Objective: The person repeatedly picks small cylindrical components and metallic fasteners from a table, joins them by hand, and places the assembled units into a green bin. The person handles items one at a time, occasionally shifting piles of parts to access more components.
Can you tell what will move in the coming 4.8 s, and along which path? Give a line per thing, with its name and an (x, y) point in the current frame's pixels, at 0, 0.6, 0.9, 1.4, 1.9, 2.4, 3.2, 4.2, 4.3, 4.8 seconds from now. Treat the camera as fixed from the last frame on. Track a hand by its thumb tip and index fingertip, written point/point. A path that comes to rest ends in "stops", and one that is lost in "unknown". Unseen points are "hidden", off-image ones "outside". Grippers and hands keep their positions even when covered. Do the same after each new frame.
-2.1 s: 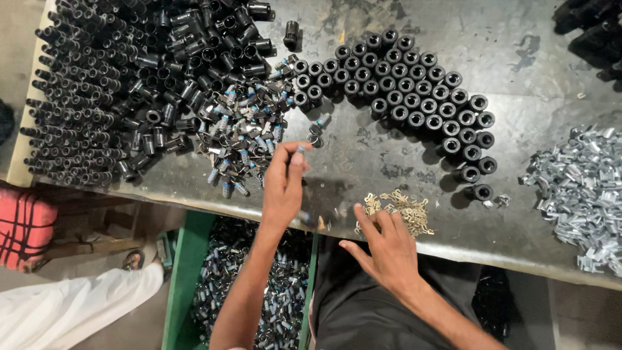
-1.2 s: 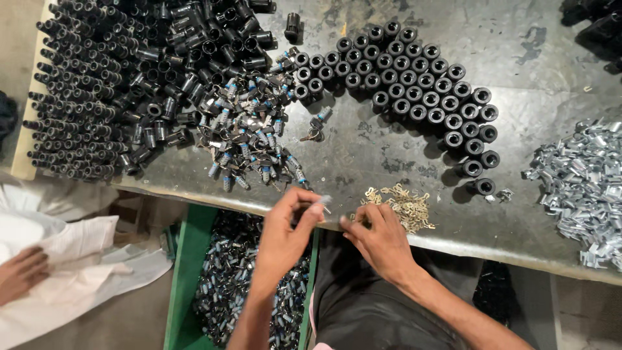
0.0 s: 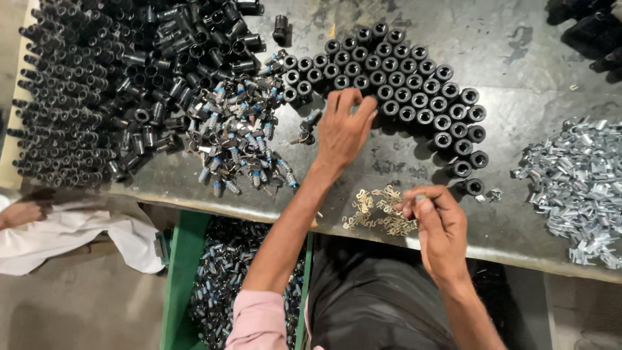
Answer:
grey and blue lock core with key: (420, 200) (390, 219) (373, 225) hidden hidden hidden hidden hidden hidden hidden
grey and blue lock core with key: (310, 121) (310, 121) (310, 121) (310, 121) (321, 156) (334, 199) (372, 222) (362, 220) hidden hidden
black cylindrical lock housing: (370, 103) (368, 214) (370, 225) (384, 245) hidden hidden hidden hidden hidden hidden
black cylindrical lock housing: (290, 94) (290, 94) (290, 94) (290, 94) (290, 94) (290, 94) (290, 94) (357, 220) (360, 223) (433, 262)
left hand: (373, 113)/(370, 106) (372, 227)/(382, 209) (361, 227)/(374, 215) (373, 247)/(377, 229) (312, 118)/(307, 115) (321, 195)/(334, 188) (363, 219)/(366, 222) (359, 220)/(368, 205) (360, 221)/(369, 210) (411, 275)/(413, 244)
right hand: (423, 202)/(411, 195) (398, 227)/(398, 216) (387, 245)/(380, 230) (384, 251)/(386, 236) (390, 290)/(383, 266) (362, 226)/(360, 219) (375, 219)/(363, 216) (375, 235)/(371, 220) (376, 239)/(372, 225) (427, 279)/(434, 263)

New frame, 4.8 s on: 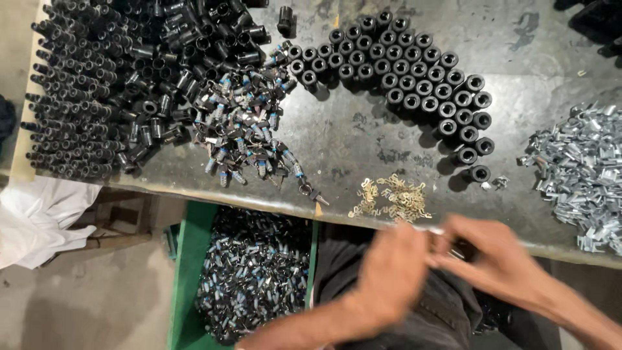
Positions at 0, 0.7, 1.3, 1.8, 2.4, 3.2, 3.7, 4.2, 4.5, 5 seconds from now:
grey and blue lock core with key: (298, 171) (298, 171) (303, 186) (330, 205) (374, 200) (409, 196) (448, 194) (425, 193) hidden hidden
black cylindrical lock housing: (442, 243) (466, 254) hidden hidden hidden hidden hidden hidden hidden hidden
black cylindrical lock housing: (395, 97) (395, 97) (395, 97) (395, 97) (395, 97) (395, 97) (390, 94) (414, 189) (440, 211) hidden
left hand: (420, 257)/(422, 225) (443, 273)/(456, 239) (315, 183)/(303, 180) (324, 204)/(334, 197) (369, 204)/(377, 199) (397, 192)/(403, 197) (397, 112)/(395, 100) (413, 196)/(426, 178) (419, 207)/(435, 191) (416, 261)/(413, 202)
right hand: (436, 260)/(443, 245) (473, 260)/(469, 248) (350, 215)/(362, 186) (360, 222)/(361, 214) (391, 208)/(399, 203) (411, 196)/(408, 184) (447, 191)/(436, 186) (428, 208)/(428, 195) (431, 216)/(437, 205) (496, 254)/(489, 245)

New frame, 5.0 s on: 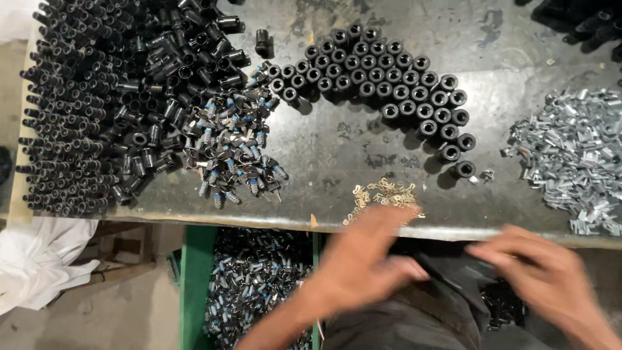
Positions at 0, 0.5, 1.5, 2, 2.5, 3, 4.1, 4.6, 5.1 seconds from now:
grey and blue lock core with key: hidden hidden (215, 93) (362, 178) (405, 203) (472, 200) hidden hidden hidden
black cylindrical lock housing: (390, 111) (390, 111) (390, 111) (390, 111) (390, 111) (390, 111) (408, 224) (406, 234) (384, 257)
left hand: (406, 270)/(396, 213) (266, 139)/(267, 131) (217, 87)/(217, 91) (357, 186)/(362, 176) (395, 208)/(398, 200) (413, 150)/(403, 135) (391, 221)/(401, 207) (387, 228)/(386, 213) (377, 270)/(384, 251)
right hand: (487, 257)/(479, 248) (533, 291)/(532, 282) (379, 241)/(375, 221) (383, 235)/(380, 226) (420, 206)/(426, 201) (481, 201)/(461, 190) (414, 237)/(412, 224) (409, 239)/(405, 226) (404, 277)/(394, 264)

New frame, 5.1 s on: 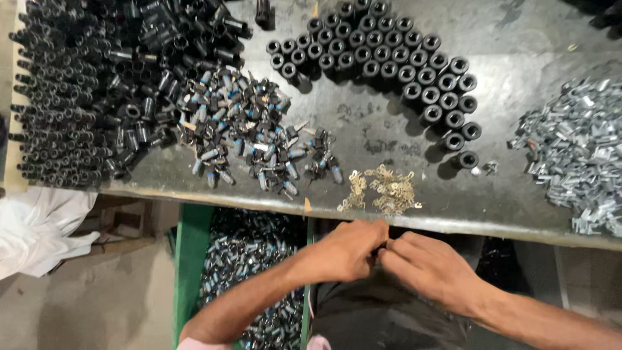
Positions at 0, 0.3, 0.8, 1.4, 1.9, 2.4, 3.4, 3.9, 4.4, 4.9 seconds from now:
grey and blue lock core with key: hidden hidden hidden (373, 207) (399, 207) (484, 194) hidden hidden hidden hidden
grey and blue lock core with key: (336, 173) (336, 173) (336, 173) (336, 173) (336, 173) (336, 173) (336, 173) (336, 173) (341, 157) (317, 191)
black cylindrical lock housing: (380, 250) (493, 258) hidden hidden hidden hidden hidden hidden hidden hidden
black cylindrical lock housing: (432, 113) (432, 113) (432, 113) (432, 113) (432, 113) (436, 122) (426, 211) (396, 232) hidden hidden
left hand: (372, 262)/(381, 243) (397, 267)/(387, 241) (325, 172)/(320, 161) (365, 208)/(377, 199) (390, 214)/(397, 203) (430, 137)/(428, 121) (404, 210)/(413, 197) (383, 247)/(403, 209) (346, 166)/(339, 154) (320, 200)/(326, 187)
right hand: (399, 271)/(390, 257) (477, 283)/(470, 267) (369, 235)/(367, 210) (394, 214)/(391, 201) (412, 221)/(418, 214) (488, 199)/(468, 189) (414, 217)/(422, 208) (402, 232)/(395, 223) (421, 289)/(412, 267) (354, 227)/(352, 220)

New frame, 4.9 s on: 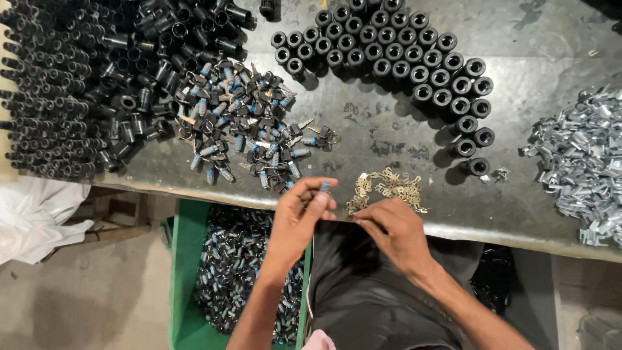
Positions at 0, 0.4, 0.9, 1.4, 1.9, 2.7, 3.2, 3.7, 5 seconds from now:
grey and blue lock core with key: (325, 191) (342, 195) (360, 204) (384, 209) (396, 209) (354, 190) (351, 189) (398, 209) hidden
black cylindrical lock housing: (423, 92) (423, 92) (423, 92) (423, 92) (423, 92) (423, 92) (423, 92) (423, 92) (424, 217)
left hand: (325, 196)/(331, 182) (336, 202)/(339, 189) (352, 209)/(360, 202) (372, 214)/(380, 206) (383, 214)/(389, 206) (342, 193)/(349, 185) (342, 196)/(348, 186) (385, 214)/(390, 206) (404, 208)/(414, 199)
right hand: (359, 223)/(357, 216) (365, 207)/(357, 193) (385, 201)/(374, 188) (405, 205)/(398, 201) (413, 209)/(408, 202) (367, 237)/(369, 208) (384, 225)/(386, 215) (405, 212)/(412, 207) (423, 223)/(426, 217)

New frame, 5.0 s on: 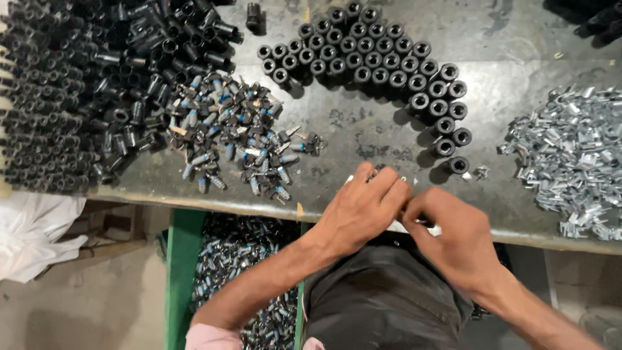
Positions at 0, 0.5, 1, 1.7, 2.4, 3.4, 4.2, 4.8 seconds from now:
grey and blue lock core with key: (298, 148) (298, 148) (308, 167) (387, 203) (425, 183) hidden hidden hidden
grey and blue lock core with key: hidden hidden hidden hidden hidden hidden (294, 178) (336, 213)
black cylindrical lock housing: (419, 102) (419, 102) (419, 102) (419, 102) (396, 172) hidden hidden hidden
left hand: (388, 205)/(396, 195) (330, 187)/(333, 172) (308, 169)/(312, 158) (376, 208)/(380, 204) (395, 186)/(402, 164) (307, 179)/(308, 165) (292, 179)/(300, 171) (325, 213)/(335, 207)
right hand: (407, 218)/(408, 212) (454, 293)/(444, 263) (345, 232)/(349, 227) (389, 204)/(398, 199) (428, 194)/(418, 167) (454, 295)/(445, 267) (345, 230)/(340, 216) (362, 223)/(367, 215)

